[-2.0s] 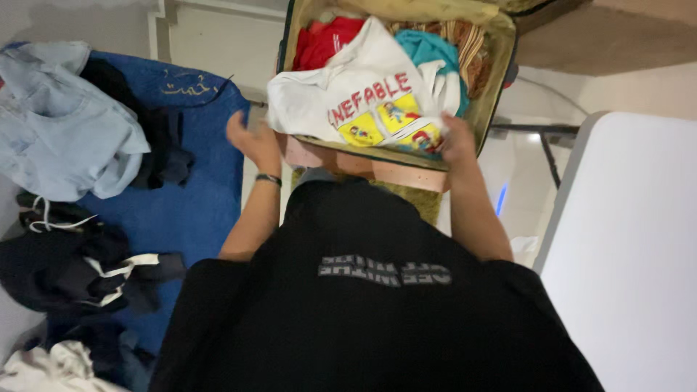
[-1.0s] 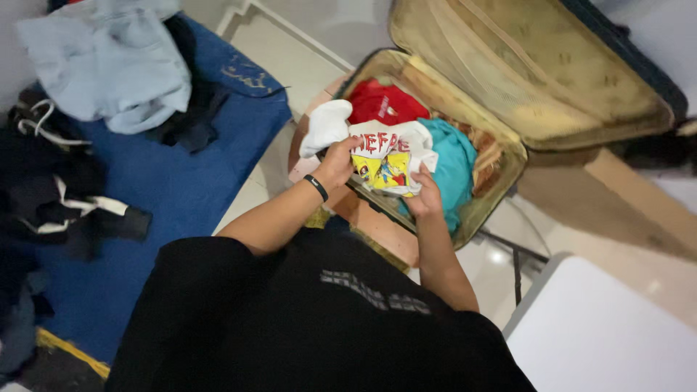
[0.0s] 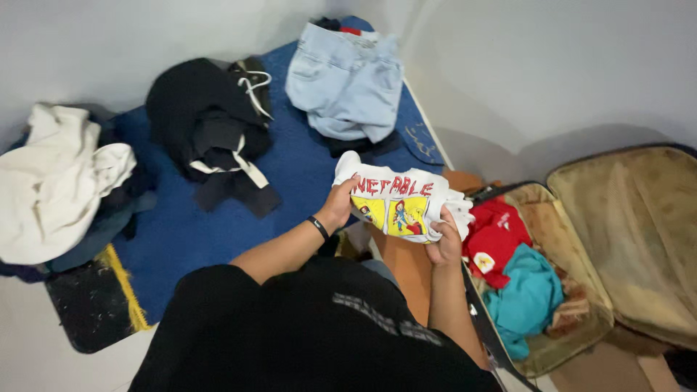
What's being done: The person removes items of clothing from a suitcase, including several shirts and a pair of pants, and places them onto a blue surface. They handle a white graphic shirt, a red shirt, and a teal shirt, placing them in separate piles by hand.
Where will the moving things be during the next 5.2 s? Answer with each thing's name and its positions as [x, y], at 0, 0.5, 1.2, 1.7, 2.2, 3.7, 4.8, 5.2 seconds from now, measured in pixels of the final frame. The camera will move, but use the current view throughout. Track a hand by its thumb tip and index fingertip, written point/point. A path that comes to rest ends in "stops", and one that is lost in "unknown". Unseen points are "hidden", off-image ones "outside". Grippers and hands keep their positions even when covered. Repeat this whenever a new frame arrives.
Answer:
white INEFABLE graphic shirt: [397, 200] [343, 195] [271, 203] [165, 219] outside [5, 186] [24, 182] [29, 189]
left hand: [357, 178]/[367, 176] [297, 189]/[306, 193] [219, 212]/[230, 206] [104, 231]/[119, 220] outside outside [23, 217]/outside [124, 239]/[96, 234]
right hand: [433, 227]/[431, 199] [388, 197]/[378, 177] [303, 184]/[295, 181] [176, 192]/[171, 191] outside outside [145, 212]/[134, 183] [246, 229]/[239, 211]

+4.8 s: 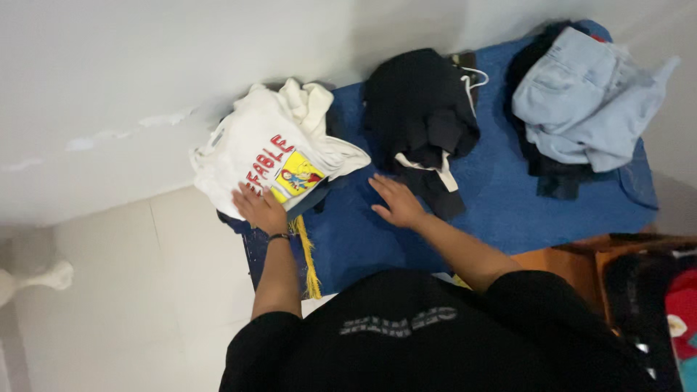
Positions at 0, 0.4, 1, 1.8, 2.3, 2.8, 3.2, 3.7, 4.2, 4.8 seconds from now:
teal garment: [688, 373] [688, 373] [688, 373] [688, 373] [688, 373] [688, 373] [688, 373] [695, 362] [670, 358] [693, 382]
left hand: [267, 189]/[240, 184] [333, 224]/[310, 214] [515, 233]/[516, 204] [647, 270]/[666, 246] outside outside outside outside outside outside
right hand: [375, 208]/[371, 179] [447, 240]/[444, 221] [574, 261]/[584, 246] [663, 321]/[682, 313] outside outside outside outside outside outside

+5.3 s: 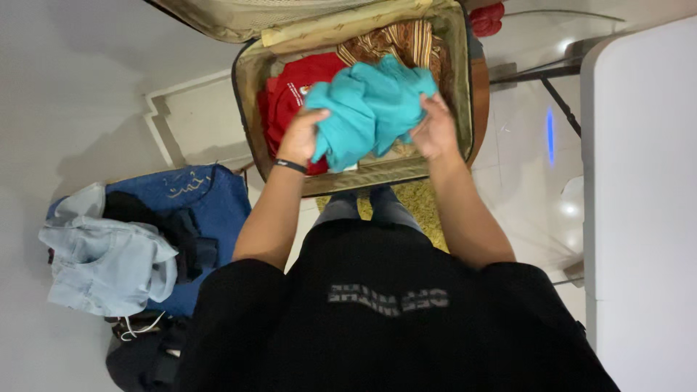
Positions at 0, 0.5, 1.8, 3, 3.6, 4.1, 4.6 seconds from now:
teal garment: [368, 109] [383, 104] [366, 148] [360, 142] [292, 176] [154, 248] [88, 271]
left hand: [328, 111]/[332, 91] [239, 122]/[236, 107] [245, 142]/[265, 146] [314, 156]/[348, 143] [255, 220]/[254, 196] [111, 320]/[99, 301] unknown
right hand: [424, 96]/[421, 83] [504, 115]/[485, 87] [468, 139]/[465, 146] [404, 139]/[380, 139] [293, 200]/[274, 183] [118, 282]/[100, 274] [56, 280]/[49, 266]

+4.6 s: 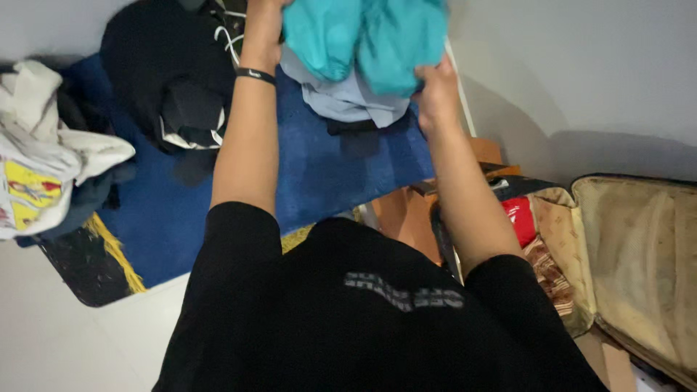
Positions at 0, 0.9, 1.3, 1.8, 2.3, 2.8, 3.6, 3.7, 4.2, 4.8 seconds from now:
teal garment: [365, 38] [359, 20] [349, 6] stops
brown striped garment: [549, 278] [549, 278] [549, 278] [549, 278] [549, 278] [540, 281] [522, 283] [518, 285] [541, 280] [574, 296]
right hand: [427, 66]/[430, 45] [375, 79]/[404, 30] [460, 124]/[493, 97] [542, 233]/[577, 227] [549, 290]/[575, 294] [546, 309]/[564, 313] [513, 305]/[505, 297] [520, 304]/[515, 299] [557, 325]/[558, 326] [577, 328]/[581, 325]

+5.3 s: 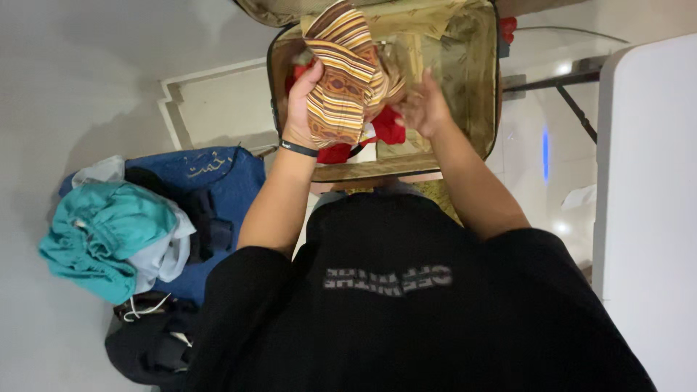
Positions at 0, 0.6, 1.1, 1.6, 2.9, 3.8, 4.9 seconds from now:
brown striped garment: [346, 78] [353, 110] [334, 135] [309, 106] hidden [118, 235] [131, 222]
red shirt with emblems: [346, 136] [346, 136] [346, 136] [346, 136] [346, 136] [346, 136] [332, 95]
left hand: [317, 63]/[342, 54] [265, 144]/[267, 135] [250, 151]/[253, 145] [244, 173]/[252, 163] [54, 313]/[40, 324] [99, 247]/[69, 253] [327, 114]/[301, 112]
right hand: [421, 74]/[403, 85] [449, 112]/[450, 109] [425, 89]/[427, 77] [336, 90]/[320, 82] unknown

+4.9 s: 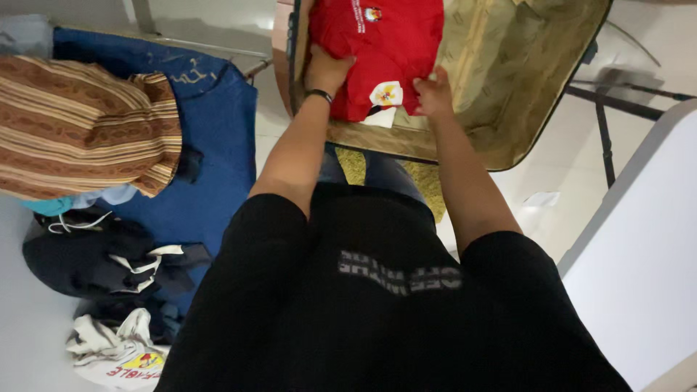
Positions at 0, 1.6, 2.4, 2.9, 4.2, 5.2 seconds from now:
red shirt with emblems: [376, 49] [416, 54] [398, 61] [454, 71] [490, 38] [490, 38]
white tank top with black trim: [380, 118] [391, 131] [462, 111] [456, 57] [407, 84] [460, 102]
left hand: [354, 61]/[320, 45] [412, 47]/[410, 53] [374, 84]/[371, 64] [332, 59]/[332, 42] [349, 87]/[336, 96] [351, 66]/[377, 55]
right hand: [415, 79]/[429, 65] [402, 96]/[418, 63] [617, 71]/[631, 73] [648, 49]/[663, 55] [497, 137]/[502, 133] [585, 119]/[560, 90]

